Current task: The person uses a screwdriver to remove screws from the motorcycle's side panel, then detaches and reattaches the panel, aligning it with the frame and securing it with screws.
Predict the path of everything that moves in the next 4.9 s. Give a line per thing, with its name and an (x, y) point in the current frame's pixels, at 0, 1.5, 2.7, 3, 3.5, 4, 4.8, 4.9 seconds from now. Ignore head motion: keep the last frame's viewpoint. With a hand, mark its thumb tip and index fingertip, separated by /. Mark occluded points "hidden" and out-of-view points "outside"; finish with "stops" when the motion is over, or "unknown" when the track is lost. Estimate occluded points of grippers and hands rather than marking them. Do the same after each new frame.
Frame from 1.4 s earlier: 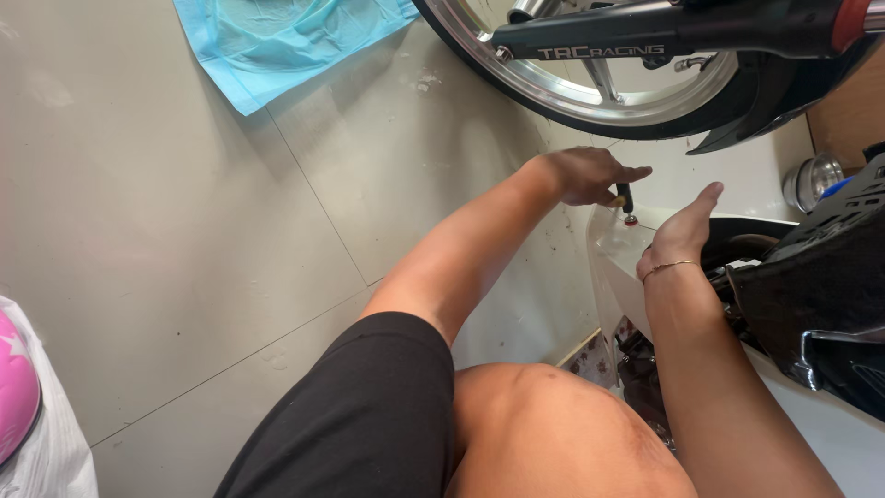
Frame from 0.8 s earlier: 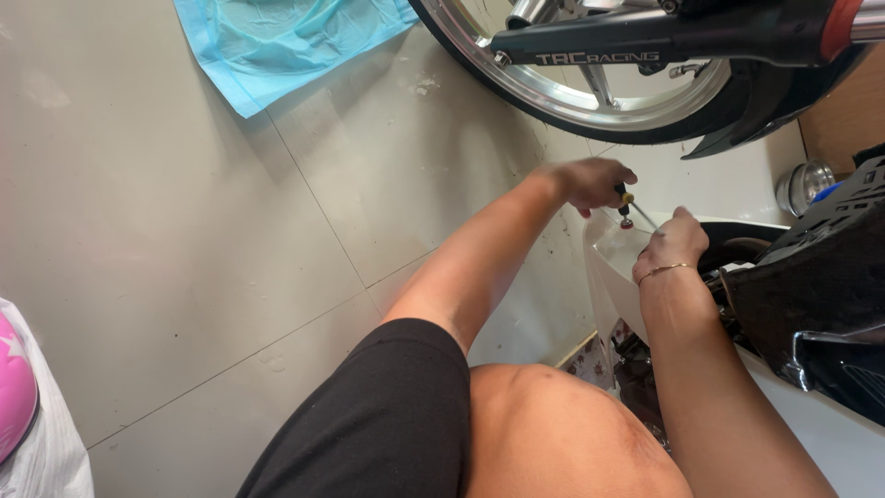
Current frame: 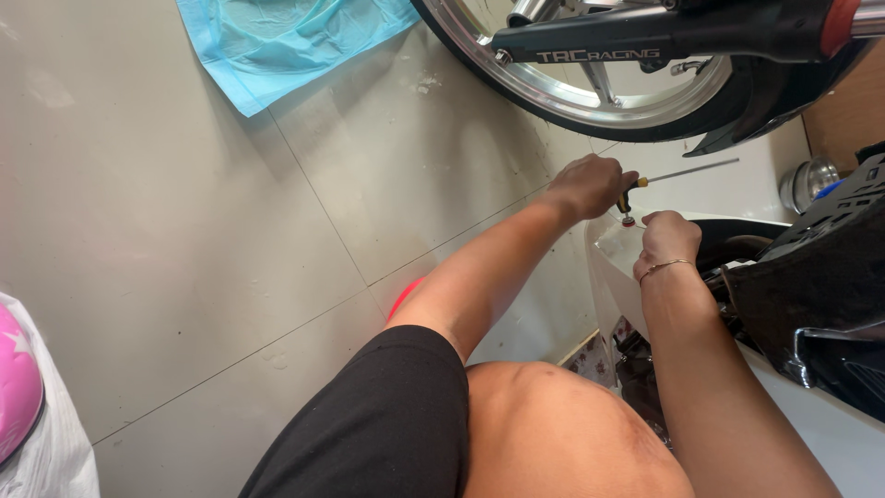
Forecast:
black and yellow T-handle screwdriver: (644, 181) (623, 197) (626, 207) (627, 196) (630, 204) (628, 208) (648, 183) (630, 216)
left hand: (640, 174)/(614, 198) (614, 186)/(637, 179) (628, 179)/(626, 174) (629, 198)/(636, 188) (637, 187)/(622, 202) (619, 211)/(619, 209) (640, 188)/(624, 174) (632, 192)/(631, 182)
right hand: (655, 219)/(647, 216) (720, 190)/(681, 203) (689, 202)/(680, 214) (693, 201)/(675, 205) (715, 197)/(693, 213) (729, 200)/(698, 215) (663, 223)/(659, 221) (663, 223)/(661, 219)

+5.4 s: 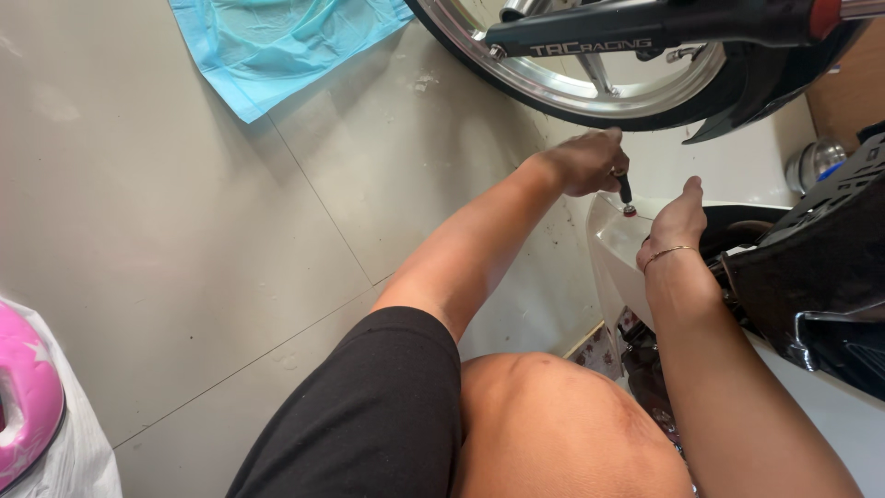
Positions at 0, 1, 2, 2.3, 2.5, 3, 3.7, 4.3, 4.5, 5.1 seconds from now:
black and yellow T-handle screwdriver: (622, 181) (626, 188) (636, 157) (631, 166) (633, 176) (629, 184) (634, 170) (622, 180) (624, 183) (630, 177)
left hand: (616, 189)/(624, 174) (614, 185)/(644, 153) (639, 164)/(622, 176) (649, 169)/(637, 154) (642, 173)/(631, 170) (629, 158)/(632, 175) (628, 171)/(627, 166) (639, 157)/(633, 139) (636, 171)/(616, 170) (624, 170)/(646, 158)
right hand: (697, 180)/(671, 185) (714, 165)/(685, 182) (663, 201)/(657, 199) (694, 178)/(672, 180) (708, 164)/(682, 170) (717, 163)/(693, 185) (697, 178)/(679, 185) (678, 176)/(672, 186) (684, 171)/(674, 181) (702, 167)/(690, 184)

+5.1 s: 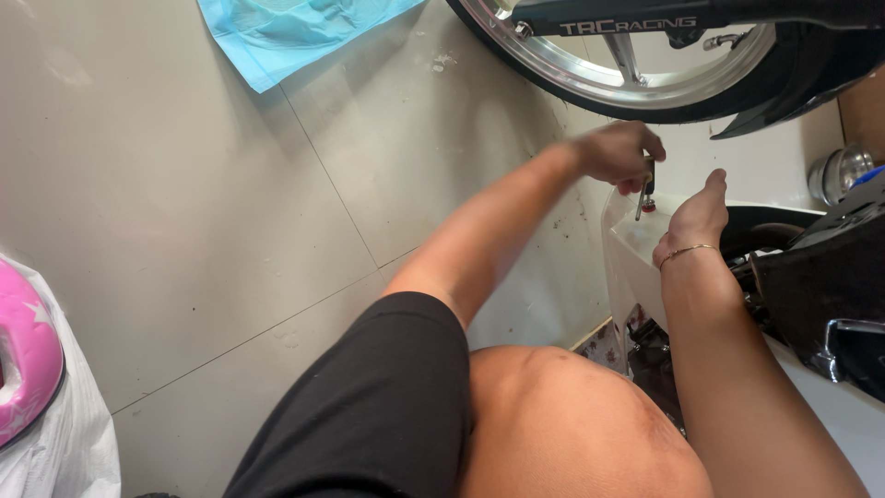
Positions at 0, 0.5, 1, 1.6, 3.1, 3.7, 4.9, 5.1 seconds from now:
black and yellow T-handle screwdriver: (646, 180) (664, 158) (643, 184) (649, 190) (662, 168) (665, 194) (668, 203) (669, 206)
left hand: (640, 173)/(663, 162) (677, 165)/(650, 162) (664, 157)/(649, 148) (657, 162)/(644, 160) (648, 170)/(645, 172) (648, 209)/(650, 196) (656, 208)/(662, 194) (661, 207)/(652, 197)
right hand: (721, 172)/(707, 189) (725, 176)/(700, 190) (722, 173)/(702, 189) (734, 170)/(712, 187) (735, 173)/(714, 198) (749, 178)/(705, 178) (718, 315)/(685, 251) (697, 313)/(666, 257)

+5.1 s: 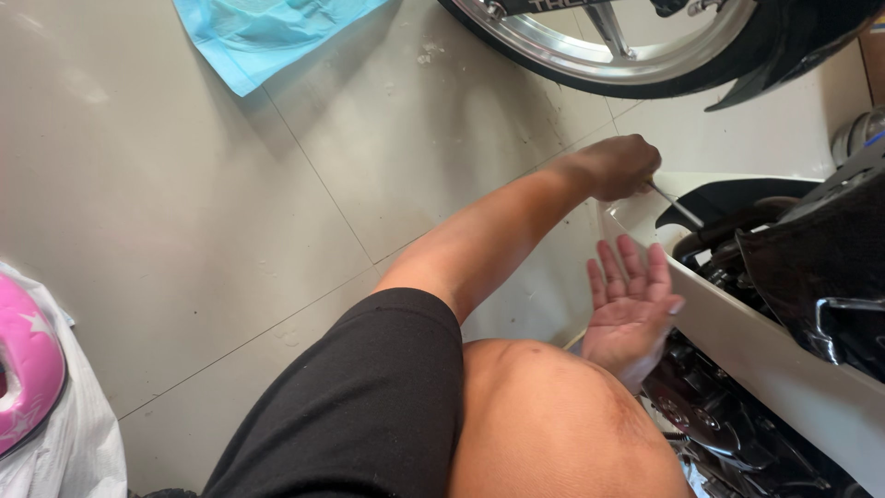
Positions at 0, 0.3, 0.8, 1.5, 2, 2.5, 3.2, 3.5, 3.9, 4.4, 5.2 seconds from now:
black and yellow T-handle screwdriver: (660, 191) (668, 165) (659, 186) (666, 158) (657, 177) (665, 172) (650, 179) (650, 187) (658, 154) (651, 185) (650, 185)
left hand: (651, 192)/(643, 183) (645, 172)/(635, 183) (649, 192)/(650, 174) (657, 173)/(641, 183) (645, 191)/(638, 187) (646, 176)/(634, 185) (637, 190)/(641, 180) (649, 181)/(635, 180) (657, 168)/(633, 191) (642, 182)/(631, 176) (631, 186)/(633, 182)
right hand: (684, 302)/(654, 245) (647, 303)/(621, 260) (652, 288)/(616, 247) (641, 279)/(610, 244) (563, 244)/(556, 244) (559, 238)/(560, 231) stops

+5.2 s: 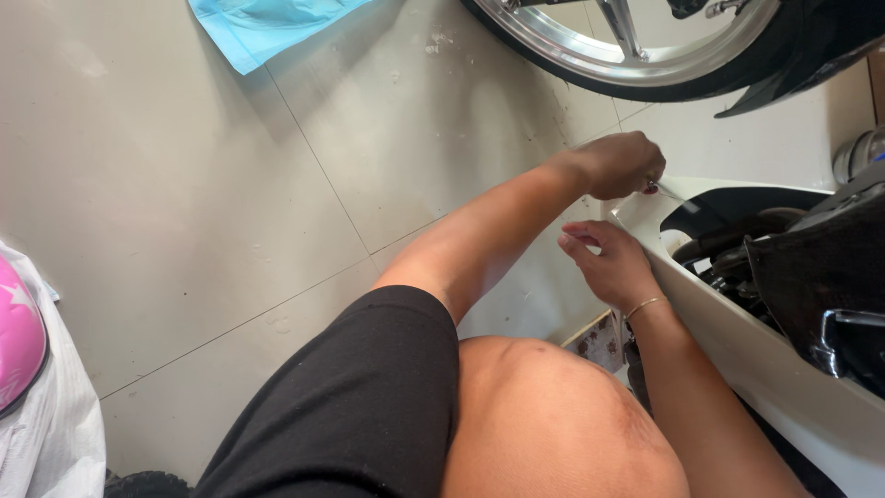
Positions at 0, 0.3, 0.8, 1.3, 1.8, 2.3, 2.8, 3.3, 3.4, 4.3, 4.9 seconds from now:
black and yellow T-handle screwdriver: (661, 188) (646, 190) (665, 153) (659, 183) (674, 154) (662, 189) (676, 170) (672, 161) (673, 157) (661, 169) (662, 154)
left hand: (642, 188)/(643, 185) (652, 180)/(644, 177) (667, 165)/(643, 188) (654, 183)/(645, 176) (667, 162)/(649, 172) (653, 186)/(645, 175) (657, 173)/(643, 176) (655, 167)/(645, 175) (666, 166)/(647, 176) (654, 168)/(637, 174) (652, 159)/(636, 168)

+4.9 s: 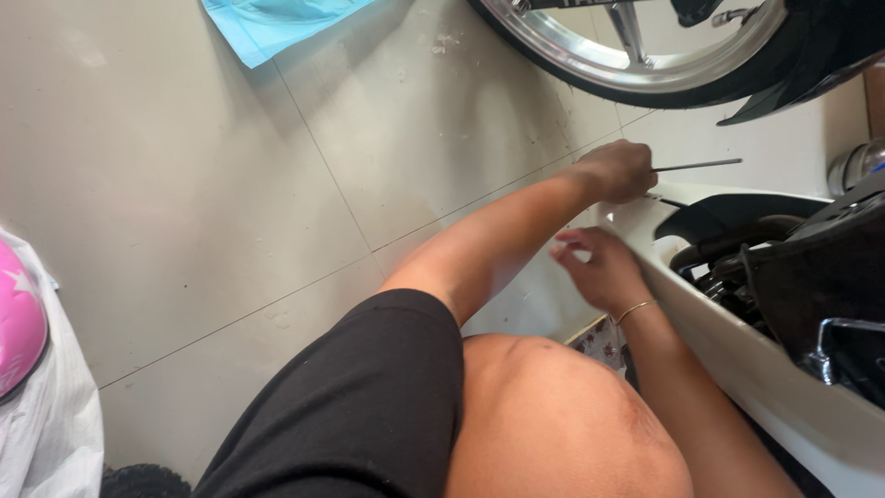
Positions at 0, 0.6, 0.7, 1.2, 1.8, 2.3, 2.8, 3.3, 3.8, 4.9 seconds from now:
black and yellow T-handle screwdriver: (664, 169) (558, 151) (534, 159) (539, 192) (525, 215) (517, 222) (504, 227) (508, 220) (511, 214) (548, 218)
left hand: (654, 173)/(638, 181) (570, 151)/(566, 170) (546, 171)/(541, 185) (522, 185)/(546, 168) (529, 188)/(543, 176) (508, 202)/(507, 202) (505, 195)/(505, 196) (503, 205)/(507, 207) (506, 218)/(501, 215) (560, 260)/(562, 268)
right hand: (553, 250)/(559, 237) (529, 271)/(535, 258) (516, 283)/(522, 269) (511, 276)/(531, 261) (515, 244)/(530, 229) (508, 250)/(520, 231) (510, 262)/(514, 258) (510, 269)/(506, 269) (503, 283)/(505, 278) (599, 347)/(585, 334)

